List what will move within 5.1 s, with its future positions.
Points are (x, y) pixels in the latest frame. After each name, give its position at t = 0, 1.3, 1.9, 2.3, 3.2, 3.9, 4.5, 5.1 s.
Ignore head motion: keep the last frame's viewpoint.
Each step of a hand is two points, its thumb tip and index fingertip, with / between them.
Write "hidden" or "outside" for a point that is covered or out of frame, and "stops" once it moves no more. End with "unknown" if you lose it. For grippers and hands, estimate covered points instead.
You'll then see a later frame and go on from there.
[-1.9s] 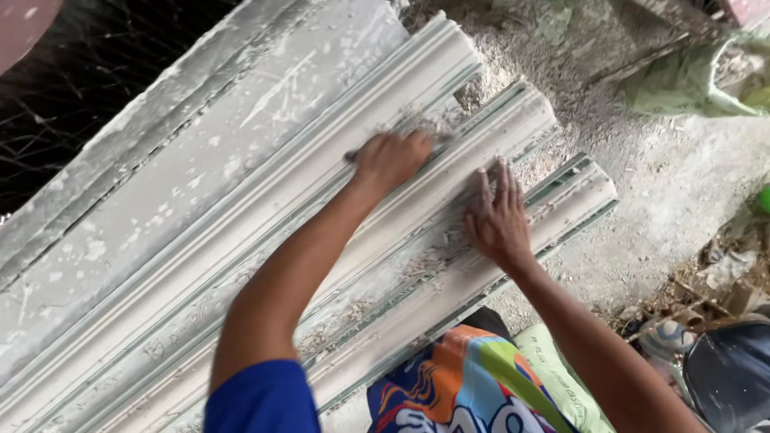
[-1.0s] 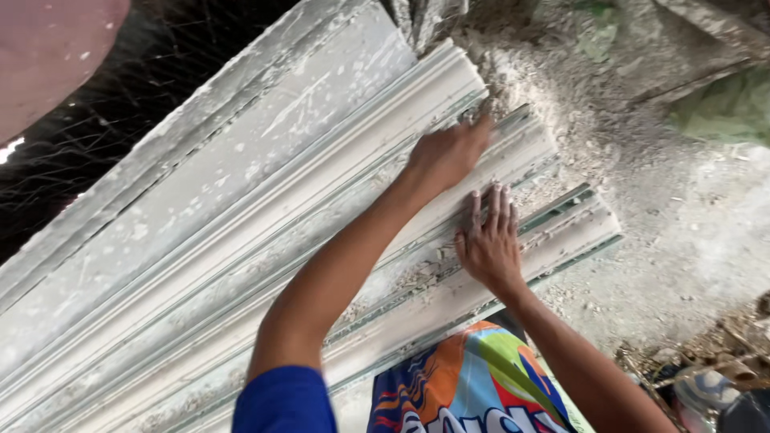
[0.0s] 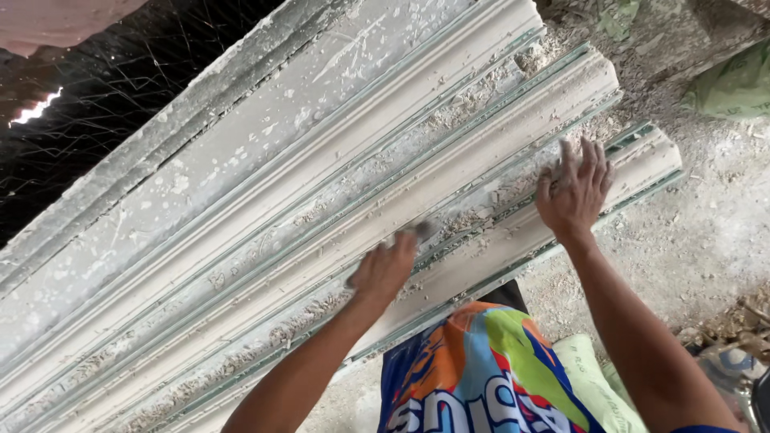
putty knife with purple handle: (392, 253) (483, 190) (415, 216) (583, 121) (536, 154) (495, 214) (466, 212) (437, 237)
left hand: (402, 256)/(405, 243) (506, 184)/(506, 171) (436, 213)/(421, 227) (606, 123)/(601, 120) (548, 143)/(544, 155) (499, 217)/(514, 230) (454, 216)/(450, 216) (424, 240)/(422, 240)
right hand: (548, 173)/(565, 139) (569, 179)/(568, 186) (566, 179)/(565, 185) (567, 194)/(575, 189) (568, 176)/(571, 184) (530, 226)/(503, 198) (484, 216)/(463, 201) (449, 244)/(432, 231)

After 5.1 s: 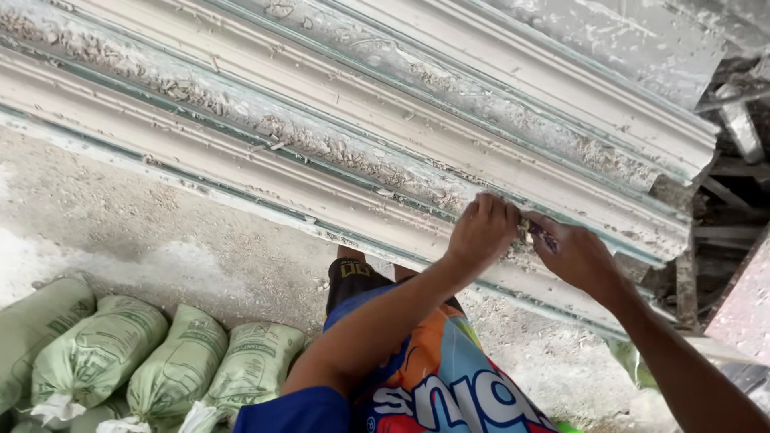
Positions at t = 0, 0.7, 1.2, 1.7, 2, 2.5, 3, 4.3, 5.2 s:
putty knife with purple handle: (522, 223) (467, 190) (476, 203) (470, 190) (453, 180) (430, 169) (394, 155) (147, 49) outside
left hand: (507, 212)/(503, 211) (451, 184)/(447, 181) (463, 195)/(462, 188) (451, 185)/(451, 176) (439, 177)/(439, 166) (416, 172)/(420, 157) (370, 159)/(376, 146) (143, 57)/(152, 55) outside
right hand: (533, 238)/(523, 214) (479, 210)/(469, 186) (487, 225)/(480, 200) (481, 206)/(471, 189) (470, 200)/(461, 191) (448, 190)/(438, 170) (413, 180)/(401, 158) (138, 75)/(136, 48) outside

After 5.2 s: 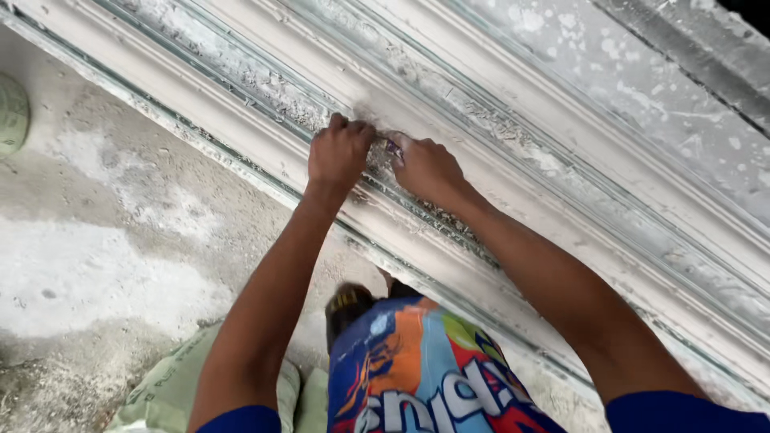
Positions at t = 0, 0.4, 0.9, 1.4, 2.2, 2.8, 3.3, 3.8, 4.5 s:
putty knife with purple handle: (380, 138) (438, 189) (192, 22) outside outside outside outside outside outside
left hand: (366, 138)/(366, 140) (421, 184)/(424, 179) (169, 14)/(176, 9) outside outside outside outside outside outside/(172, 5)
right hand: (392, 164)/(389, 147) (444, 204)/(442, 186) (198, 32)/(209, 24) outside outside outside outside (269, 94)/(299, 90) (304, 120)/(336, 120)

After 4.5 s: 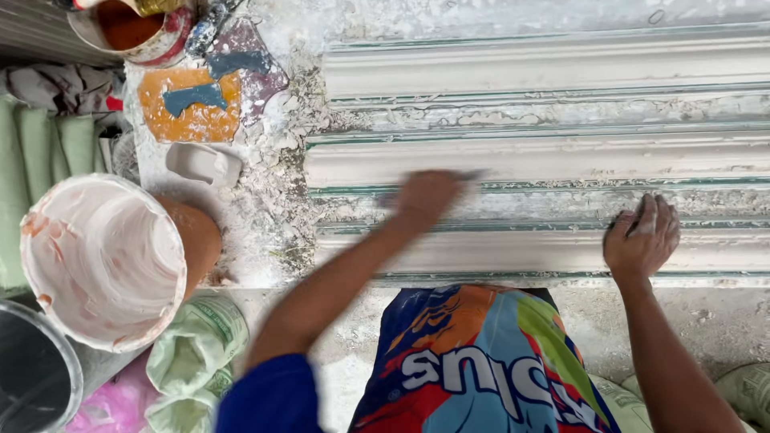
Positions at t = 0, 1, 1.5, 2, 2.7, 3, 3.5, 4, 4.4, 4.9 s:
putty knife with purple handle: (433, 188) (653, 191) (639, 180) (714, 174) outside outside outside outside outside outside
left hand: (480, 179)/(451, 194) (695, 190)/(684, 193) (682, 178)/(633, 183) (758, 182)/(692, 180) outside outside outside outside outside outside
right hand: (629, 212)/(650, 194) (689, 228)/(695, 221) (693, 240)/(688, 229) outside outside outside outside outside outside outside

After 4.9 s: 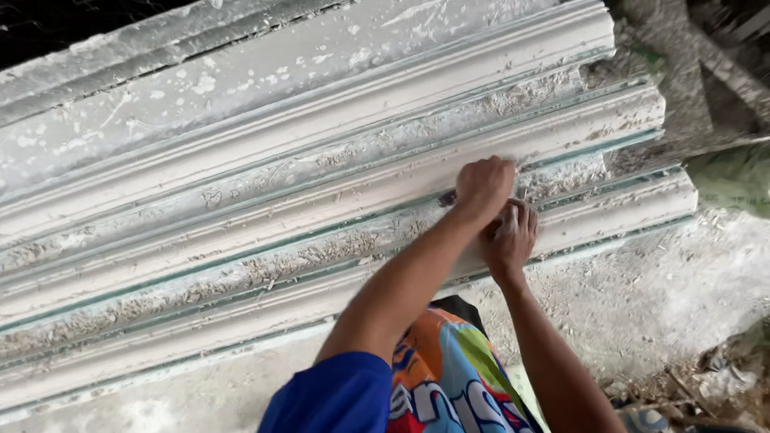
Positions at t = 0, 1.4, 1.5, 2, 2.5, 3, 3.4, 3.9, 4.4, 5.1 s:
putty knife with purple handle: (484, 183) outside outside outside outside outside outside outside outside outside
left hand: (508, 179)/(500, 191) outside outside outside outside outside outside outside outside outside
right hand: (498, 224)/(503, 210) (111, 369)/(134, 369) (100, 376)/(121, 371) outside outside outside outside outside outside outside

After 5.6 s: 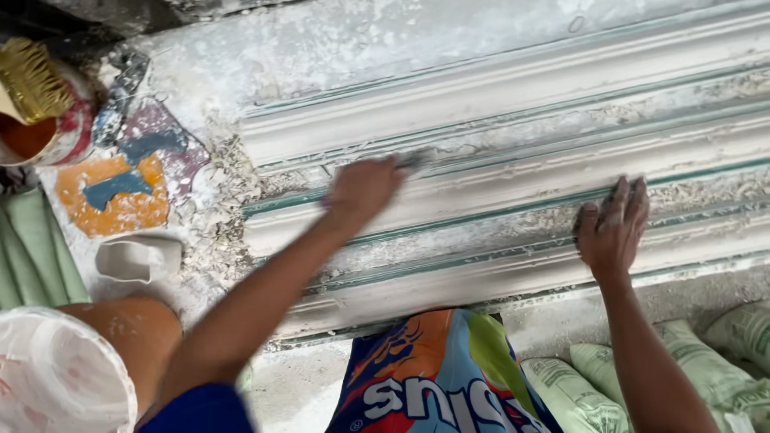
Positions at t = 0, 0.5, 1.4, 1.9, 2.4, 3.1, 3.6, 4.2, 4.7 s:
putty knife with purple handle: (379, 174) (330, 204) (410, 165) (658, 134) (660, 141) (587, 163) outside outside outside
left hand: (400, 175)/(394, 162) (317, 212)/(353, 192) (424, 164)/(400, 173) (700, 139)/(691, 127) (740, 137)/(673, 127) (588, 161)/(604, 144) outside outside outside
right hand: (593, 204)/(628, 174) (595, 202)/(633, 176) (593, 203)/(636, 177) (745, 187)/outside outside outside outside outside outside

